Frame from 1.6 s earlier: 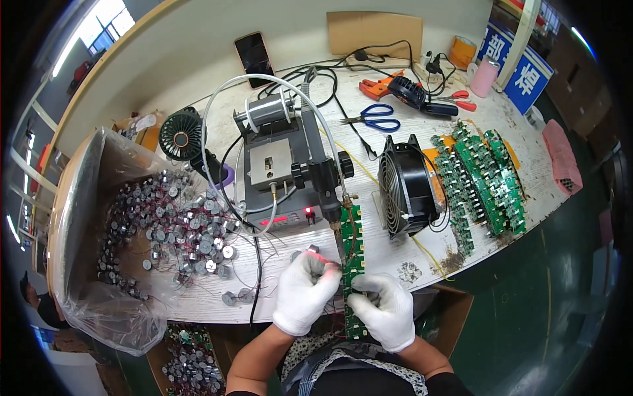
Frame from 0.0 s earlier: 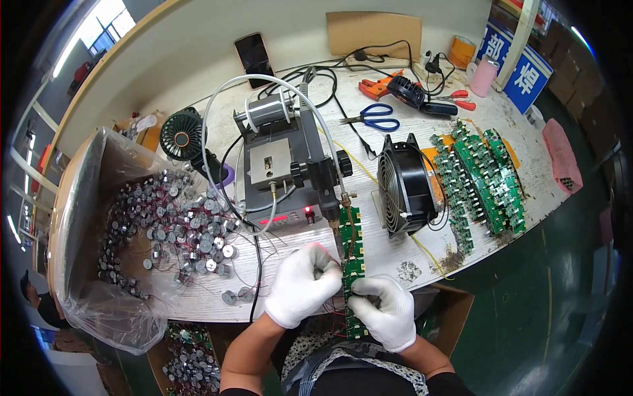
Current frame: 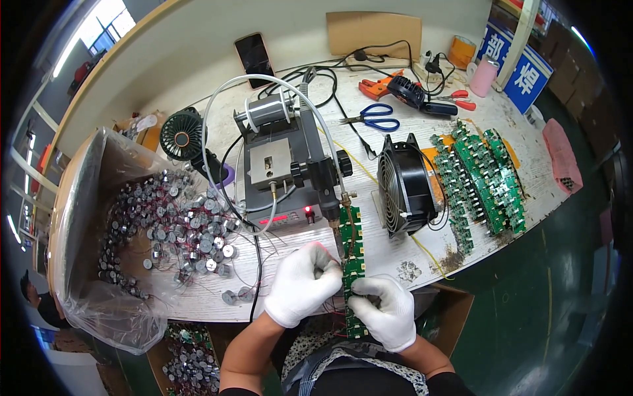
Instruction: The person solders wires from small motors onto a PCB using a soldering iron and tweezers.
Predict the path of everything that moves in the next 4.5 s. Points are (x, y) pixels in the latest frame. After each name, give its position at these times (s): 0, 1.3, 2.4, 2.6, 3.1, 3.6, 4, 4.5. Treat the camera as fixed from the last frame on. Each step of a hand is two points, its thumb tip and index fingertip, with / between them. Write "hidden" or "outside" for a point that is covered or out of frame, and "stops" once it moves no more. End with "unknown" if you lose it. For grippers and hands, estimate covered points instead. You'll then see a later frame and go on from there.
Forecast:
long green circuit board strip: (353, 272) (350, 277) (343, 280) (341, 280) (343, 281) stops
small silver motor with wires: (228, 297) (228, 297) (287, 300) hidden hidden hidden hidden hidden
left hand: (336, 269)/(330, 269) (333, 277)/(330, 278) (306, 301)/(280, 272) (343, 319)/(330, 285) (306, 292)/(306, 289) (329, 298)/(326, 291) (331, 289)/(327, 284) (337, 298)/(333, 290)
right hand: (353, 299)/(356, 285) (358, 298)/(356, 286) (348, 305)/(345, 292) (345, 309)/(345, 295) (350, 303)/(350, 299) (354, 302)/(355, 286) (355, 303)/(356, 280) (351, 304)/(349, 280)

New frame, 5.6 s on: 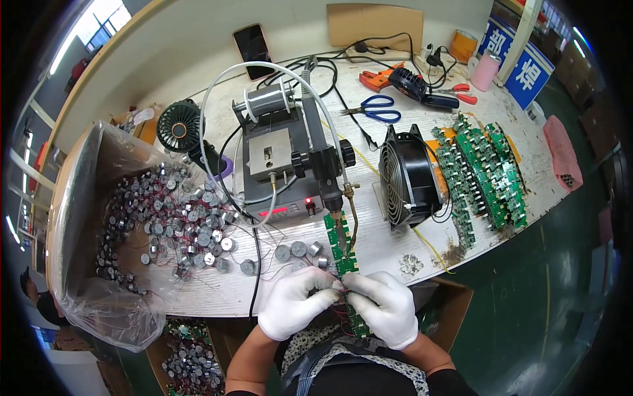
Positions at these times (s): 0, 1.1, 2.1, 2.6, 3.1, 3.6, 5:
left hand: (336, 293)/(336, 285) (335, 290)/(329, 289) (330, 264)/(329, 266) (330, 256)/(327, 259) stops

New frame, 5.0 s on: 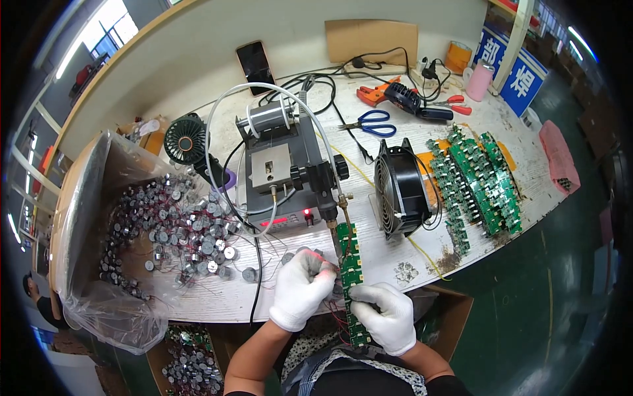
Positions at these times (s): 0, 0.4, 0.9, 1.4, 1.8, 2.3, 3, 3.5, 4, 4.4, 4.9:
small silver motor with wires: (250, 274) (250, 274) (250, 274) (250, 274) (250, 274) (250, 274) (248, 274) (246, 274) (329, 307) hidden hidden
left hand: (330, 267)/(327, 269) (331, 267)/(327, 269) (333, 268)/(328, 270) (332, 270)/(328, 271) (331, 270)/(328, 271) (332, 270)/(329, 272) (287, 275)/(282, 271) (254, 281)/(246, 264) (339, 309)/(326, 296) (317, 302)/(317, 295) (330, 301)/(332, 292)
right hand: (355, 304)/(354, 291) (356, 306)/(353, 293) (356, 308)/(355, 293) (356, 308)/(354, 294) (356, 308)/(354, 294) (354, 307)/(363, 283) (356, 294)/(365, 262) (354, 296)/(347, 289) stops

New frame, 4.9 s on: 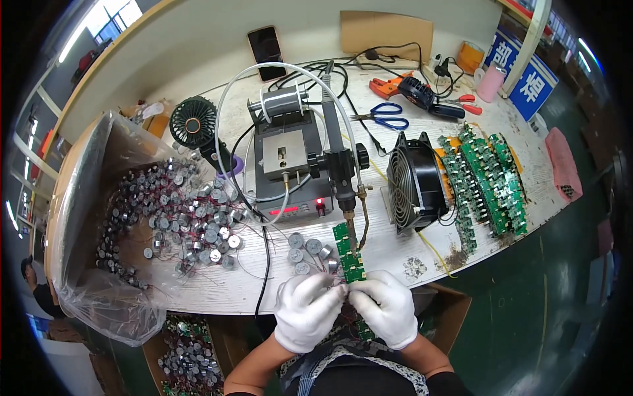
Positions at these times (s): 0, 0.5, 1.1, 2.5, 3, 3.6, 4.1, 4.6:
long green circuit board strip: (355, 277) (364, 277) (362, 280) (362, 286) stops
left hand: (337, 295)/(340, 286) (335, 285)/(333, 277) (336, 278)/(332, 276) (341, 259)/(338, 263) (342, 256)/(337, 259) (343, 259)/(337, 262) stops
right hand: (353, 294)/(355, 287) (362, 294)/(363, 271) (360, 294)/(361, 268) (359, 304)/(359, 288) (361, 302)/(362, 286) (360, 302)/(362, 287) (360, 304)/(361, 290) (360, 307)/(362, 293)

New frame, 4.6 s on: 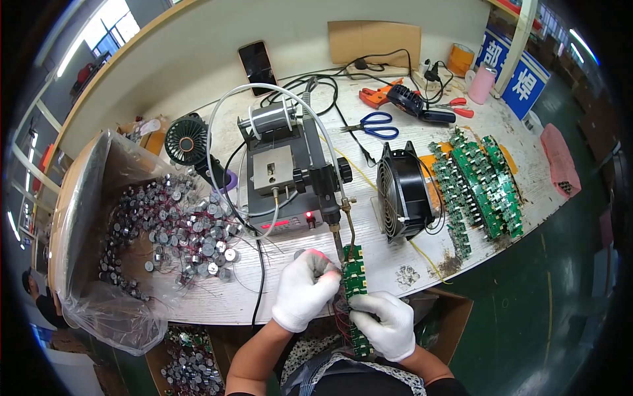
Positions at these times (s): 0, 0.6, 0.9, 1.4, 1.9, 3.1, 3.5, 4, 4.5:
right hand: (354, 316)/(355, 302) (356, 314)/(355, 300) (357, 314)/(356, 301) (358, 313)/(355, 301) (365, 315)/(361, 300) (355, 258)/(359, 250) (354, 256)/(359, 249) (361, 257)/(362, 245) (353, 293)/(363, 254)

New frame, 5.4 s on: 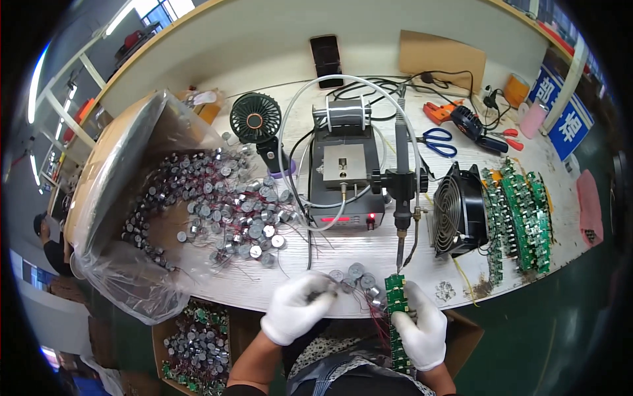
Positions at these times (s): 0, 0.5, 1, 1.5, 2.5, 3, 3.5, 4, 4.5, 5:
long green circuit board strip: (399, 323) (391, 327) (386, 328) (388, 327) (385, 326) (382, 325) (394, 322) (391, 321) (390, 322) (391, 315)
small silver motor with wires: (278, 241) (278, 241) (269, 232) (312, 285) hidden hidden hidden hidden hidden hidden
left hand: (333, 293)/(330, 289) (255, 251)/(251, 246) (294, 256)/(289, 245) (317, 280)/(308, 268) (340, 332)/(344, 327) (336, 303)/(342, 296) (366, 303)/(365, 296) (370, 298)/(365, 293) (376, 282)/(371, 284) (377, 275)/(373, 273)
right hand: (394, 312)/(407, 284) (390, 318)/(396, 297) (386, 317)/(382, 308) (384, 318)/(381, 311) (377, 321)/(375, 314) (375, 318)/(377, 310) (389, 313)/(390, 300) (388, 314)/(390, 299) (385, 314)/(392, 302) (386, 306)/(392, 293)

